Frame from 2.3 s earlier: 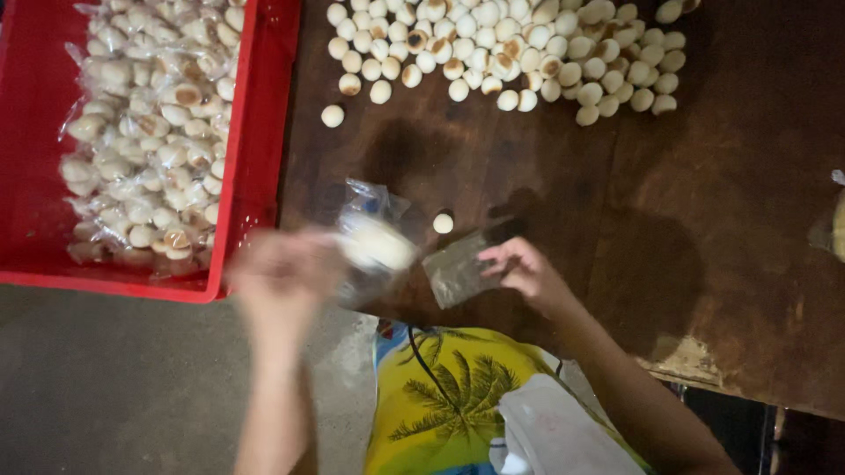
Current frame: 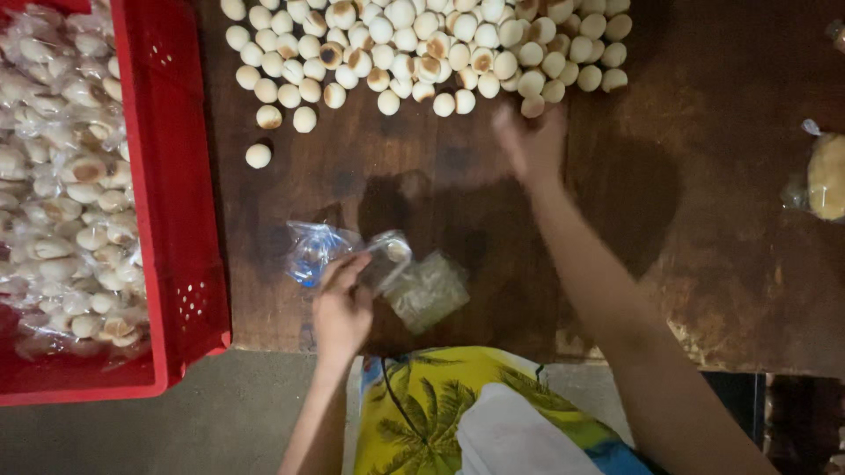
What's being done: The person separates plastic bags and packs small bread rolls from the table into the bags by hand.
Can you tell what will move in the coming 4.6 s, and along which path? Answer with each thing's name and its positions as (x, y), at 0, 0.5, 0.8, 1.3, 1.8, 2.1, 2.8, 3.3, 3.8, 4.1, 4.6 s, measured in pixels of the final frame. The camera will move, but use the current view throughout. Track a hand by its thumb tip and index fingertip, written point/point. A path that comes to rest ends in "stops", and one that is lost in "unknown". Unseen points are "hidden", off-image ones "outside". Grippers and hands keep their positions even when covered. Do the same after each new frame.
clear plastic bag: (385, 259) (404, 259) (409, 272) (425, 292) (424, 282) (435, 308) (426, 271) (428, 324) (419, 340) (433, 304) (451, 334)
handful of small bread rolls: (532, 96) (507, 121) (489, 191) (409, 316) (430, 340) (441, 353) (412, 291) (413, 356) (405, 376) (416, 372) (433, 365)
left hand: (362, 286)/(373, 258) (380, 291)/(388, 257) (392, 288)/(396, 251) (416, 297)/(426, 251) (407, 303)/(390, 261) (427, 324)/(427, 285) (421, 299)/(431, 294) (389, 305)/(397, 304) (433, 315)/(440, 281) (429, 298)/(425, 268) (446, 320)/(442, 305)
right hand: (505, 121)/(523, 114) (501, 133)/(516, 107) (499, 182)/(493, 165) (438, 312)/(435, 263) (448, 292)/(456, 289) (456, 303)/(455, 304) (461, 287)/(451, 285) (449, 303)/(437, 294) (418, 320)/(410, 316) (431, 275)/(427, 276) (445, 300)/(439, 298)

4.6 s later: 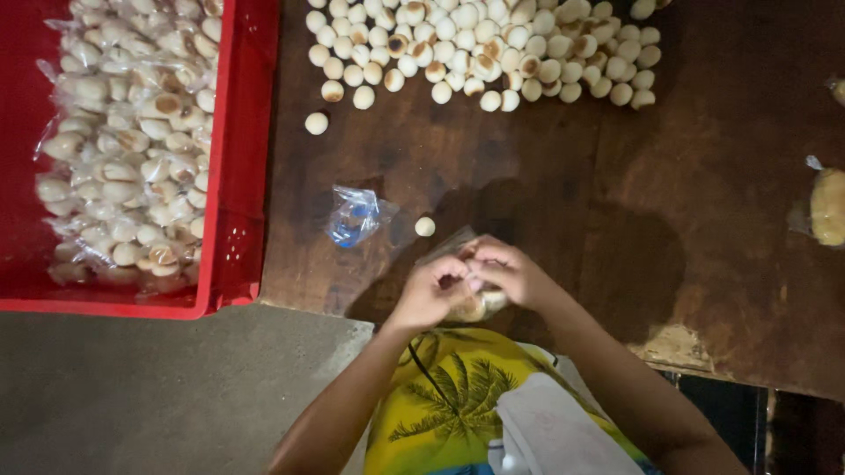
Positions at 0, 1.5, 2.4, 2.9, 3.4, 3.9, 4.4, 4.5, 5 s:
clear plastic bag: hidden (463, 249) (441, 247) (449, 256) (442, 266) (480, 253) (471, 260) (473, 254) (465, 260)
clear plastic bag: hidden hidden hidden hidden hidden (400, 278) (378, 272) (377, 272) (369, 271)
left hand: (477, 285)/(473, 272) (455, 270)/(450, 266) (419, 223)/(420, 224) (387, 212)/(393, 213) (433, 221)/(433, 237) (384, 212)/(387, 208) (471, 262)/(468, 263) (477, 271)/(466, 266) (442, 269)/(453, 258)
right hand: (475, 269)/(468, 269) (493, 277)/(498, 259) (478, 241)/(462, 223) (522, 243)/(504, 246) (450, 245)/(443, 251) (513, 222)/(502, 213) (495, 261)/(497, 227) (480, 268)/(477, 258) (484, 249)/(485, 233)

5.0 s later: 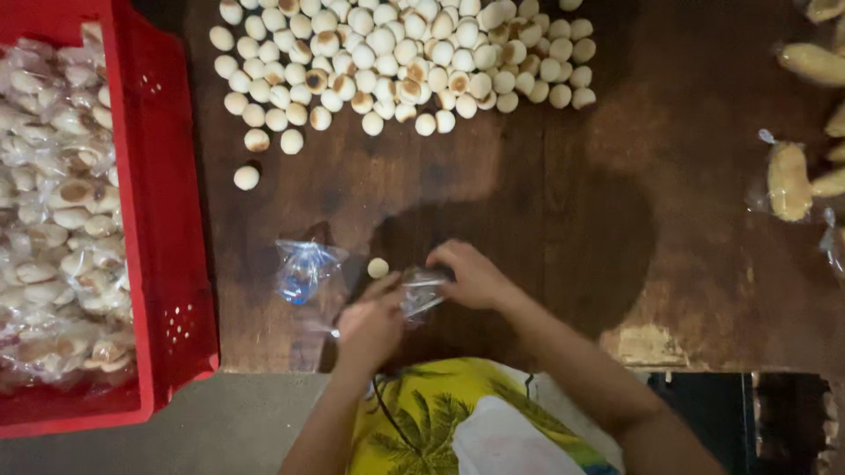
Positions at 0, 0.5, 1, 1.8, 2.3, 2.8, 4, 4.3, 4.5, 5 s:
clear plastic bag: (421, 293) (379, 282) (400, 281) (413, 311) (425, 286) (422, 271) (422, 331) (400, 349) (177, 311) hidden
clear plastic bag: (321, 329) (322, 332) (323, 334) (285, 326) (385, 365) (377, 356) hidden hidden hidden (374, 349)
handful of small bread rolls: (572, 94) (562, 86) (465, 235) (412, 343) (411, 304) (408, 290) (411, 353) (386, 369) (164, 334) hidden
left hand: (398, 309)/(407, 296) (354, 296)/(360, 268) (390, 295)/(387, 260) (389, 319)/(372, 302) (398, 310)/(407, 294) (388, 309)/(389, 313) (425, 334)/(421, 318) (348, 338)/(350, 332) (125, 359)/(130, 363) (340, 311)/(368, 297)
right hand: (439, 278)/(436, 263) (541, 111)/(565, 81) (478, 235)/(468, 211) (422, 310)/(436, 302) (433, 295)/(422, 298) (446, 294)/(433, 293) (416, 311)/(414, 310) (416, 302)/(413, 311) (445, 269)/(441, 273) (387, 356)/(390, 342)

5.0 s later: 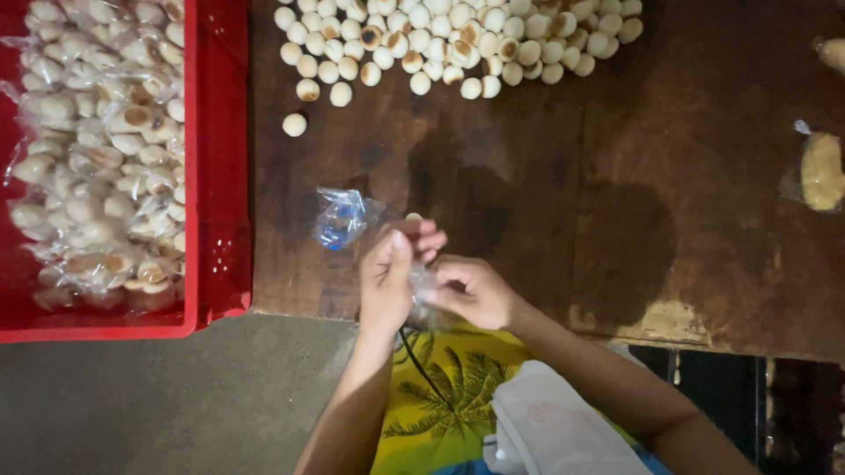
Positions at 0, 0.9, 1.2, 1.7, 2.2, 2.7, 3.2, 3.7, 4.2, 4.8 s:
clear plastic bag: (422, 288) (466, 256) (462, 267) (451, 256) (401, 245) (409, 243) (457, 250) (453, 271) (473, 225) (473, 267)
handful of small bread rolls: hidden hidden hidden (534, 71) (534, 71) (528, 55) (465, 246) (458, 285) (473, 226) (474, 271)
left hand: (403, 240)/(426, 234) (449, 269)/(443, 270) (453, 251)/(447, 259) (420, 247)/(410, 252) (377, 259)/(379, 226) (383, 257)/(391, 223) (442, 265)/(455, 224) (435, 282)/(430, 262) (452, 267)/(455, 274) (422, 262)/(422, 266)
right hand: (430, 299)/(433, 289) (484, 236)/(488, 210) (474, 243)/(474, 226) (478, 253)/(472, 242) (485, 143)/(495, 111) (512, 71)/(513, 41) (474, 259)/(461, 234) (466, 279)/(475, 270) (488, 250)/(481, 253) (490, 267)/(479, 262)

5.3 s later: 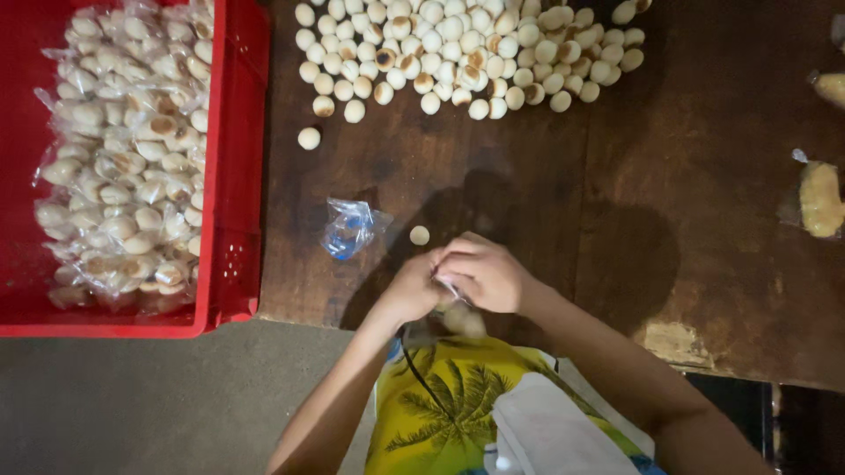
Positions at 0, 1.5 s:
left hand: (455, 286)/(459, 266) (314, 253)/(311, 247)
right hand: (446, 283)/(445, 281) (454, 303)/(451, 269)

